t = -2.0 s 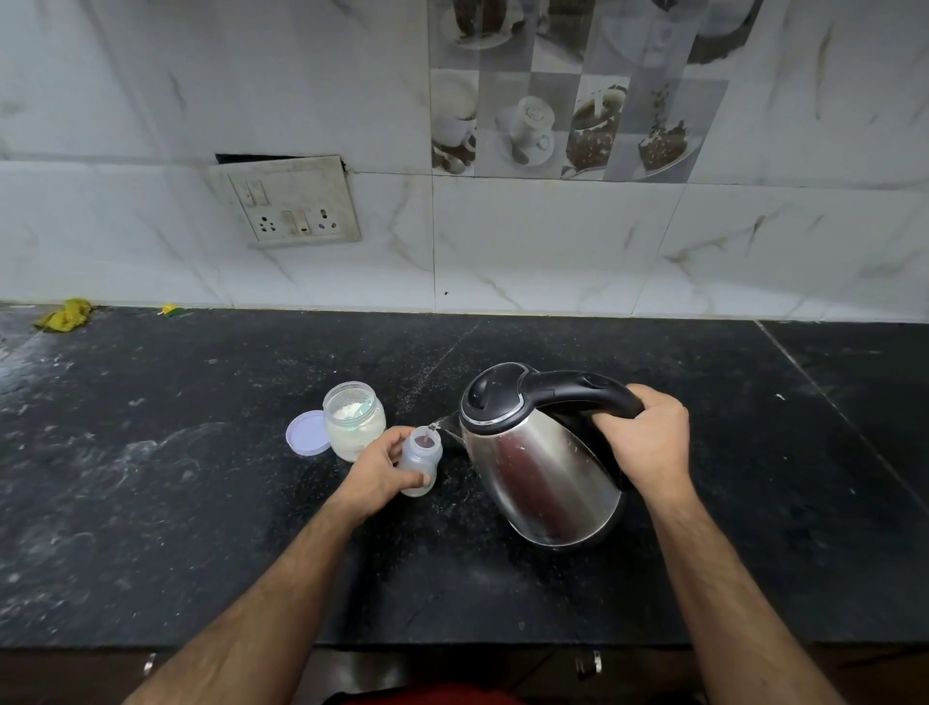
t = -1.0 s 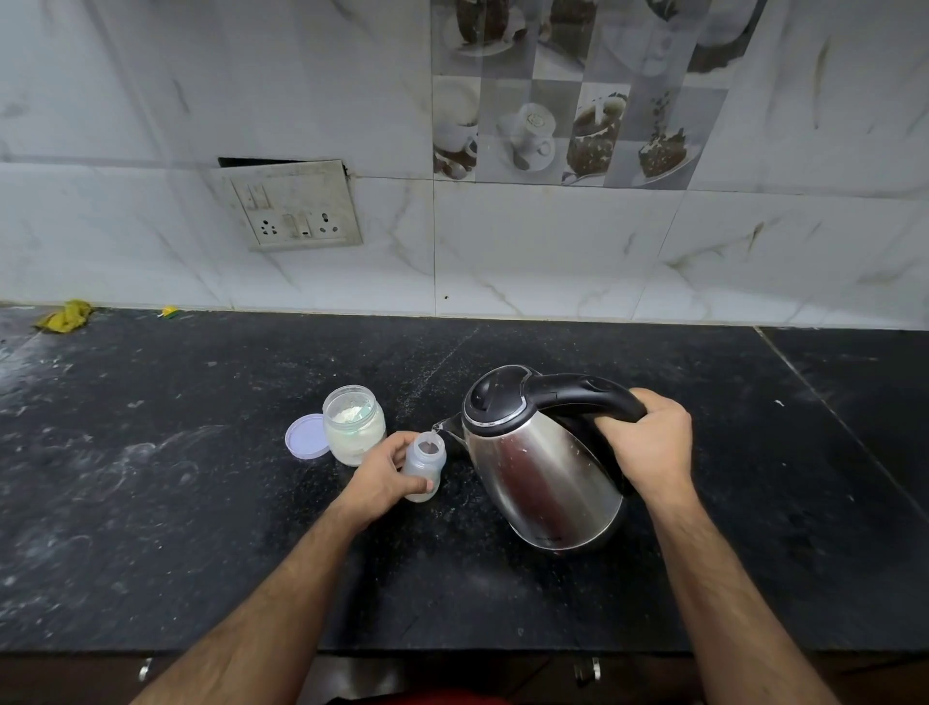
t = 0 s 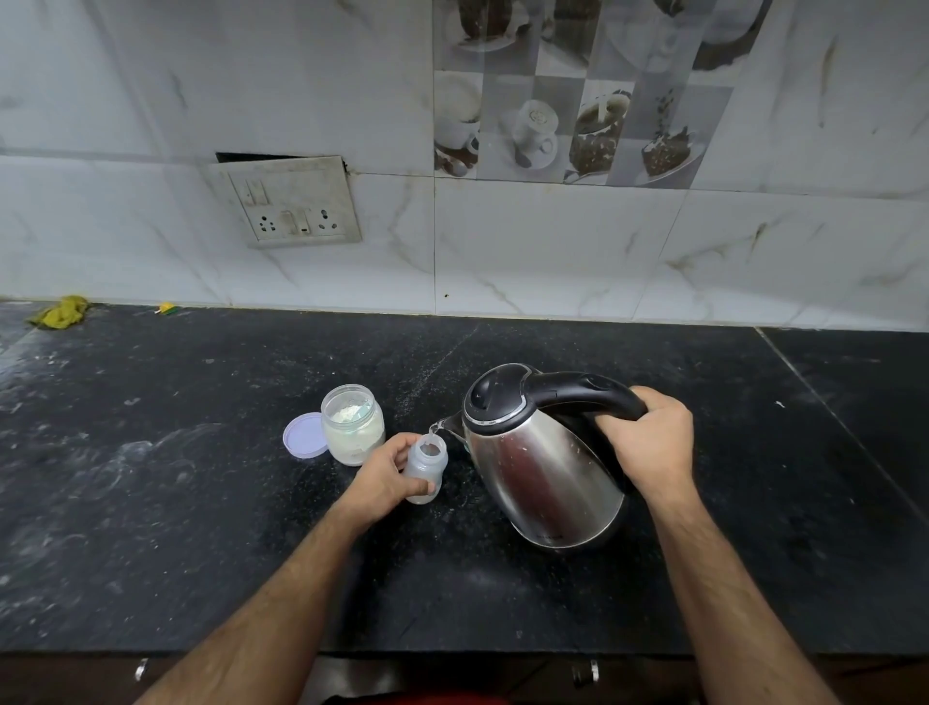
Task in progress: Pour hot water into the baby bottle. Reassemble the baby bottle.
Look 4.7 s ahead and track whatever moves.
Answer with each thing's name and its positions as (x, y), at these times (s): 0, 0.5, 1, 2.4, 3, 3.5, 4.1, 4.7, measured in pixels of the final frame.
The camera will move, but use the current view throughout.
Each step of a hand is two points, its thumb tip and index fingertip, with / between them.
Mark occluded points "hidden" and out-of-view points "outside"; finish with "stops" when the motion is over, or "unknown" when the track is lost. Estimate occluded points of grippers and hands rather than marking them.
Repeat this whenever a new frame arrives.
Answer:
steel electric kettle: (543, 461) (543, 461) (543, 461) (490, 336) (465, 331) stops
translucent baby bottle: (425, 468) (424, 470) (427, 467) (423, 466) (424, 453) (424, 447) (428, 451) (415, 475)
left hand: (429, 495)/(428, 450) (430, 493)/(428, 449) (431, 492)/(429, 448) (433, 488)/(422, 447) (435, 474)/(422, 435) (433, 469)/(421, 428) (437, 474)/(426, 431) (427, 497)/(414, 455)
right hand: (597, 415)/(603, 416) (597, 413)/(605, 418) (598, 415)/(605, 422) (556, 315)/(568, 301) (512, 326)/(519, 308) (516, 334)/(520, 315) (526, 340)/(539, 322) (471, 446)/(491, 418)

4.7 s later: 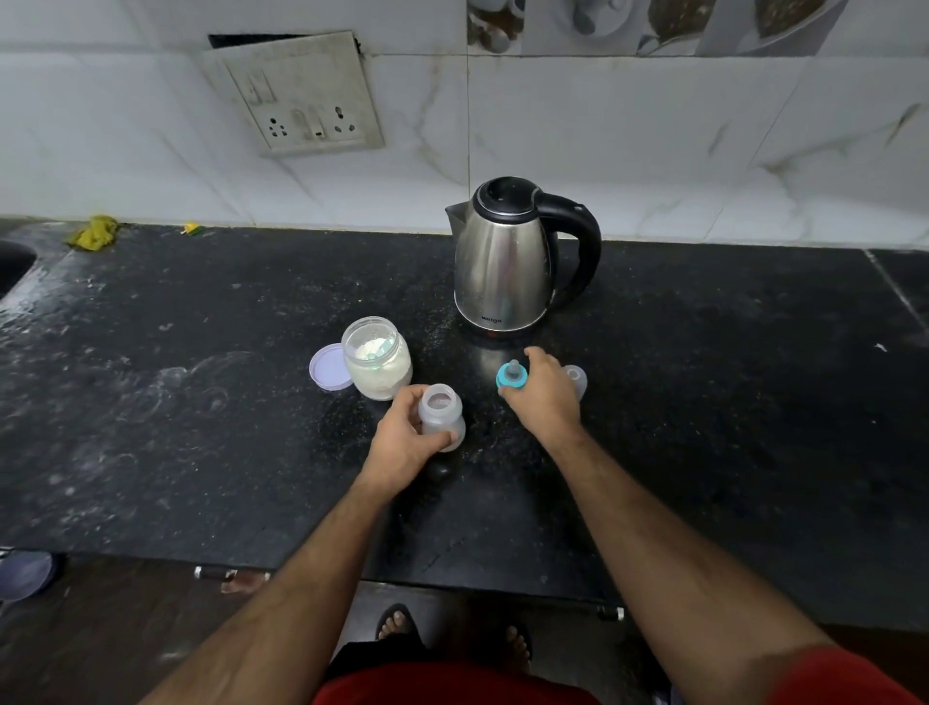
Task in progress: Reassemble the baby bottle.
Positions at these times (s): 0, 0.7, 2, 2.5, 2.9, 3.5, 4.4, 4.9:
translucent baby bottle: (441, 417) (444, 437) (440, 448) stops
teal nipple ring: (512, 376) (502, 376) (450, 416) (443, 413) (452, 418) stops
left hand: (454, 439)/(440, 396) (454, 463)/(444, 418) (452, 471)/(445, 431) stops
right hand: (503, 386)/(527, 356) (489, 392)/(504, 365) (437, 442)/(441, 405) (396, 434)/(460, 426) (434, 445)/(441, 416) (439, 442)/(433, 405) (414, 432)/(461, 420) (420, 441)/(441, 418)

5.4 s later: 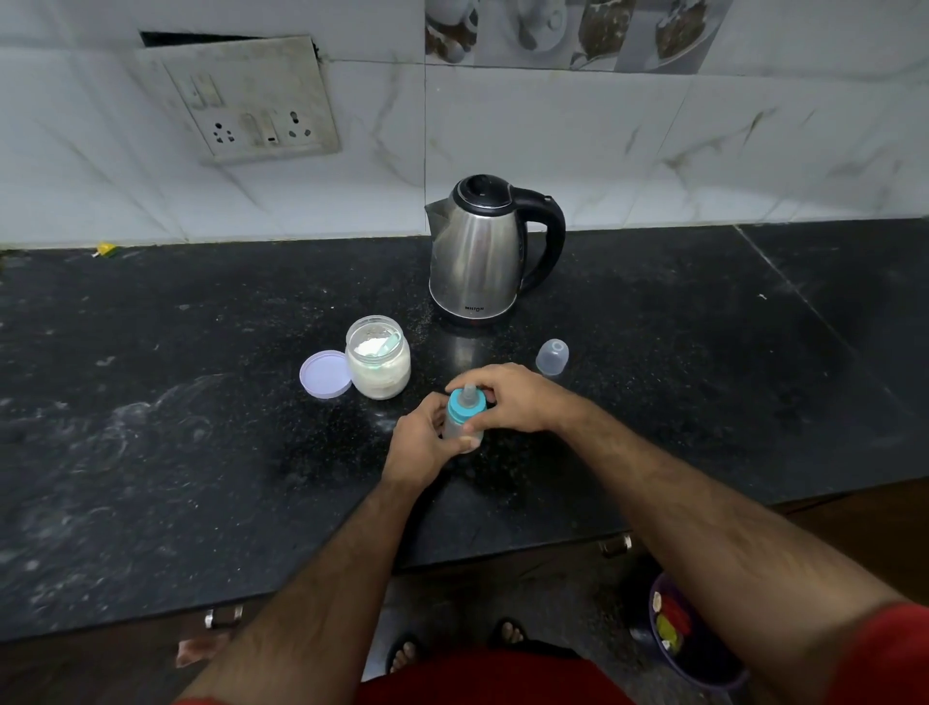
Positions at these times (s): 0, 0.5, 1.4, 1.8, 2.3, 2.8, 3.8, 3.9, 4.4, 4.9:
clear bottle cap: (552, 358) (552, 358) (552, 358) (552, 358) (553, 355) (552, 352) (475, 390) stops
left hand: (478, 447)/(463, 412) (475, 444)/(461, 416) (470, 439)/(458, 421) (483, 446)/(462, 406) (488, 434)/(462, 396) (486, 438)/(463, 401) (475, 437)/(462, 399) (475, 437)/(462, 399) (474, 438)/(467, 401) (462, 440)/(450, 398)
right hand: (464, 430)/(449, 394) (451, 423)/(465, 394) (447, 408)/(467, 389) (498, 402)/(503, 370) (541, 366)/(566, 331) (544, 362)/(556, 348) (475, 413)/(466, 364) (473, 412)/(466, 363) (472, 414)/(468, 364) (472, 435)/(488, 349)

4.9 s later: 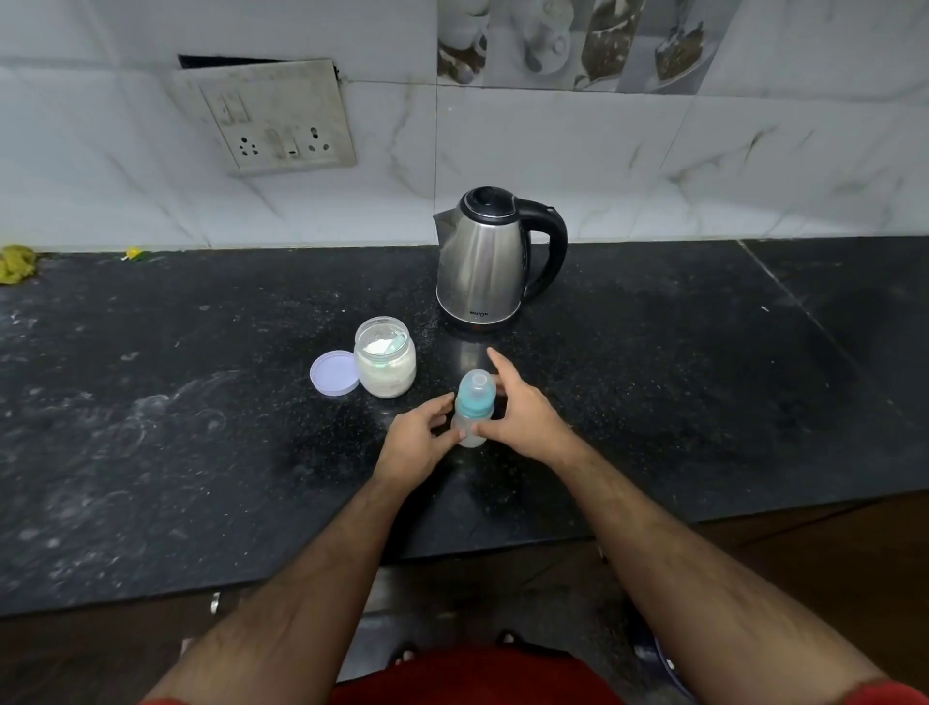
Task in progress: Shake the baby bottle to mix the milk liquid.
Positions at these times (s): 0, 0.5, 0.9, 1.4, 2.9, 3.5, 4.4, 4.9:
translucent baby bottle: (470, 427) (469, 428) (526, 438) (571, 425) (613, 398) (609, 429) (608, 456) (631, 401)
teal nipple ring: (475, 401) (473, 404) (537, 398) (595, 374) (662, 337) (651, 354) (637, 376) (686, 338)
clear bottle cap: (478, 387) (475, 388) (544, 377) (607, 354) (680, 319) (667, 333) (651, 348) (706, 326)
left hand: (464, 437)/(453, 397) (432, 470)/(421, 441) (465, 491)/(429, 440) (474, 489)/(434, 436) (464, 482)/(434, 436) stops
right hand: (472, 432)/(490, 350) (457, 435)/(468, 389) (516, 422)/(540, 369) (578, 394)/(620, 327) (653, 348)/(665, 305) (649, 361)/(655, 314) (644, 386)/(638, 316) (682, 349)/(678, 310)

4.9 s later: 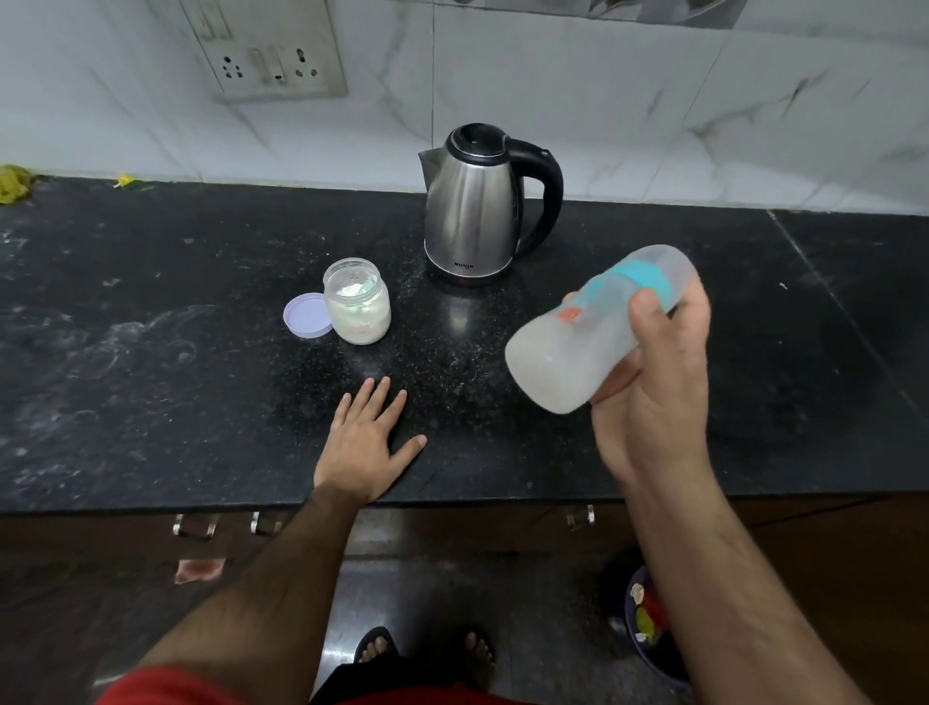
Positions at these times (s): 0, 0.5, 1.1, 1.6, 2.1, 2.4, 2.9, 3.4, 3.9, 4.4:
translucent baby bottle: (570, 350) (537, 401) (533, 414) (577, 359) (528, 422) (526, 413) (561, 360) (534, 406) (571, 386) (541, 409)
teal nipple ring: (637, 283) (579, 312) (574, 326) (643, 287) (564, 328) (569, 319) (624, 285) (580, 316) (630, 304) (588, 322)
clear bottle cap: (659, 269) (595, 281) (588, 295) (665, 272) (577, 295) (582, 288) (644, 266) (597, 288) (647, 284) (605, 296)
right hand: (619, 289)/(641, 255) (563, 322)/(598, 255) (566, 330)/(596, 267) (627, 297)/(640, 258) (558, 342)/(581, 267) (570, 337)/(584, 265) (614, 283)/(619, 251) (572, 325)/(599, 266) (618, 316)/(630, 269) (580, 337)/(607, 275)

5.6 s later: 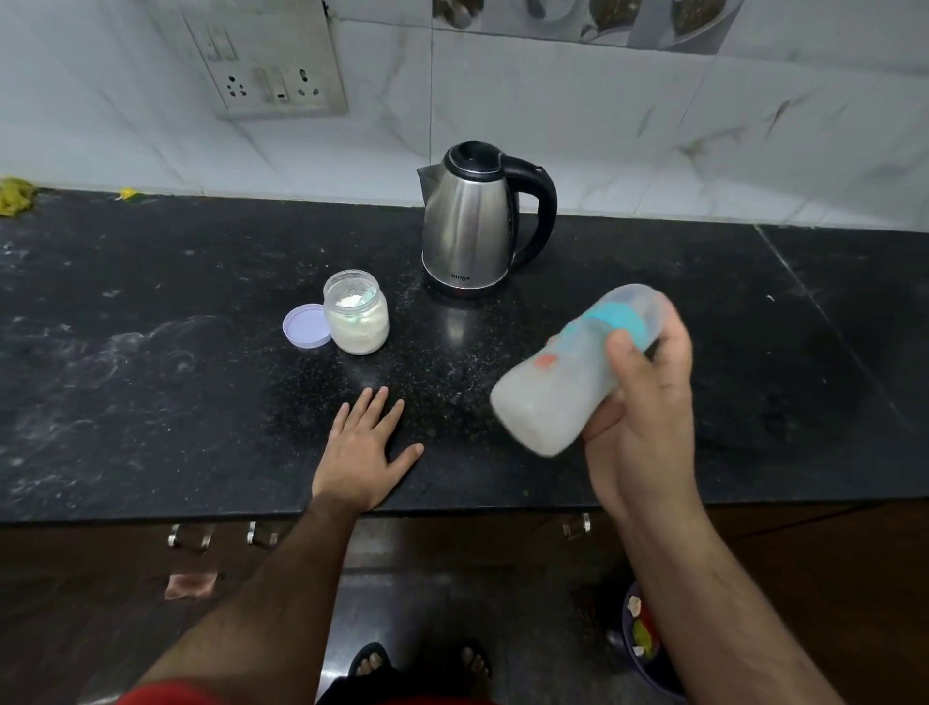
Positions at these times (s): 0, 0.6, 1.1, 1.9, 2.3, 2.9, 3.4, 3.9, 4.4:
translucent baby bottle: (556, 391) (520, 424) (562, 376) (525, 426) (525, 442) (524, 432) (493, 415) (466, 309) (484, 350)
teal nipple ring: (614, 324) (559, 343) (624, 315) (573, 348) (567, 368) (568, 377) (515, 363) (493, 237) (497, 303)
clear bottle cap: (633, 307) (573, 314) (645, 301) (590, 325) (583, 340) (588, 349) (526, 334) (508, 197) (505, 274)
left hand: (418, 442)/(397, 397) (417, 442)/(397, 396) (418, 442)/(397, 397) (418, 442)/(397, 397) (417, 443)/(398, 398) (416, 438)/(398, 399) (443, 385)/(450, 366) (454, 275)/(463, 240) (470, 332)/(478, 303)
right hand: (604, 331)/(627, 289) (547, 356)/(577, 290) (614, 326)/(630, 284) (569, 369)/(599, 302) (555, 380)/(599, 307) (539, 406)/(561, 355) (497, 395)/(513, 342) (470, 280)/(487, 213) (487, 335)/(497, 277)

